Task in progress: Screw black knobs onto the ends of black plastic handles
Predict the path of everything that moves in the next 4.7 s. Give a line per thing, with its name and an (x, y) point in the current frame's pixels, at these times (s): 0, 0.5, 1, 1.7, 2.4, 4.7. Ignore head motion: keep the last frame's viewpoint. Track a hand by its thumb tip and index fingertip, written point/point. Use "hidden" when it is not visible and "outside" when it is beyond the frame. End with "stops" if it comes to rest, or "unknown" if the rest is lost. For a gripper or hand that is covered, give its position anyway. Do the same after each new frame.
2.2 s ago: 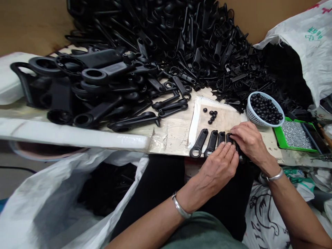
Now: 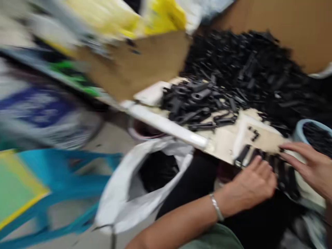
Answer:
small black knob: (282, 149) (272, 153) (272, 153) (270, 154) (266, 153) hidden
left hand: (271, 185)/(273, 176) (268, 182)/(275, 173) (267, 182)/(275, 174) (267, 183)/(275, 174) (267, 185)/(275, 174) (246, 170)/(249, 160)
right hand: (284, 158)/(281, 152) (272, 154)/(269, 152) (272, 154)/(270, 152) (272, 154)/(269, 155) (272, 155)/(269, 161) (264, 150)/(261, 145)

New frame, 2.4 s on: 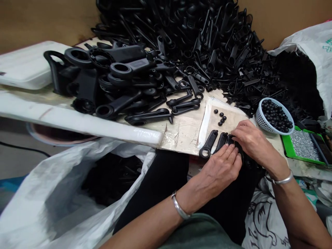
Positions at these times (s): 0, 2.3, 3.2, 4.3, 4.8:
small black knob: hidden hidden (217, 129) (216, 139) (217, 132)
left hand: (233, 166)/(240, 155) (211, 160)/(214, 148) (211, 157)/(215, 144) stops
right hand: (237, 137)/(234, 144) (226, 136)/(224, 130) (218, 132)/(214, 131) (215, 141)/(213, 137) (219, 133)/(215, 129)

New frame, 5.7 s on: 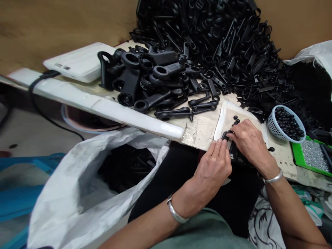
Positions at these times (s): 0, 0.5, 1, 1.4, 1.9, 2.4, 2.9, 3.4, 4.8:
handful of silver screws: hidden hidden hidden hidden hidden hidden hidden (314, 158) (243, 198)
left hand: (222, 157)/(227, 146) (221, 158)/(227, 145) (221, 156)/(227, 146) (219, 157)/(228, 147) (219, 158)/(228, 148) (235, 170)/(245, 159) (264, 205)/(262, 205) (253, 175)/(268, 188) (258, 191)/(259, 187)
right hand: (229, 135)/(233, 137) (274, 137)/(272, 133) (234, 139)/(233, 137) (227, 135)/(228, 140) (310, 138)/(302, 133) (320, 159)/(317, 153) (302, 155)/(297, 153) (311, 156)/(307, 154) (279, 183)/(275, 178)

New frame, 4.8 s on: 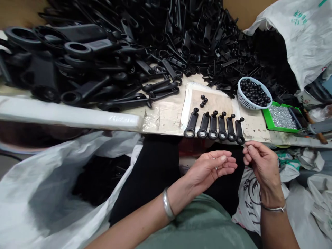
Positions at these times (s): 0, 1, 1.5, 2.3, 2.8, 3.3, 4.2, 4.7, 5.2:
handful of silver screws: (217, 167) (218, 162) (216, 162) (216, 161) (214, 160) (217, 159) (214, 161) stops
silver screw: hidden hidden hidden (245, 117) (248, 119) (228, 151) (239, 119) (236, 113) (231, 114)
left hand: (229, 157)/(232, 154) (217, 144)/(229, 148) (217, 144)/(229, 149) (219, 144)/(229, 149) (217, 143)/(228, 148) (212, 141)/(228, 146) (212, 140)/(230, 147) (210, 139)/(226, 145) (209, 139)/(226, 145)
right hand: (248, 145)/(245, 143) (230, 158)/(223, 156) (231, 159)/(222, 160) (244, 117)/(244, 115) (248, 122)/(247, 118) (233, 153)/(227, 150) (243, 122)/(238, 123) (242, 113)/(236, 116) (237, 115)/(230, 115)

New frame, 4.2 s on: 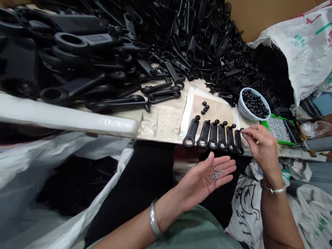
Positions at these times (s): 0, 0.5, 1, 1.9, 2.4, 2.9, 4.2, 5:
silver screw: (241, 131) (237, 123) (233, 124) hidden hidden hidden hidden hidden
silver screw: hidden hidden hidden hidden (219, 166) (216, 166) (238, 124) hidden
left hand: (214, 151)/(230, 159) (212, 150)/(227, 157) (210, 150)/(227, 157) (207, 147)/(226, 154) stops
right hand: (245, 134)/(240, 135) (243, 124)/(237, 127) (238, 126)/(232, 125) (232, 160)/(226, 160) (223, 168)/(219, 166) (221, 168)/(219, 169) (240, 125)/(237, 125) (232, 158)/(226, 155)

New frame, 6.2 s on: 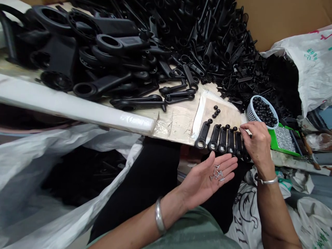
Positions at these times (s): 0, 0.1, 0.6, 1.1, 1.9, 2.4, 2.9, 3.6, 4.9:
small black knob: hidden hidden hidden (215, 117) (214, 114) (238, 121) (241, 123) (237, 127) (220, 124)
handful of silver screws: (217, 174) (217, 173) (217, 174) (215, 172) (214, 172) (216, 175) (216, 175) (216, 174) (213, 168)
left hand: (214, 150)/(232, 156) (214, 150)/(232, 156) (214, 150)/(232, 156) (213, 150)/(230, 155) (216, 155)/(230, 157) (218, 156)/(232, 159) (220, 156)/(232, 159) (219, 155)/(232, 159) (211, 147)/(228, 155)
right hand: (243, 128)/(240, 128) (243, 128)/(239, 128) (242, 130)/(237, 129) (244, 121)/(240, 120) (217, 116)/(212, 117) (236, 125)/(234, 118) (244, 123)/(237, 121) (236, 129)/(232, 124) (221, 125)/(218, 126)

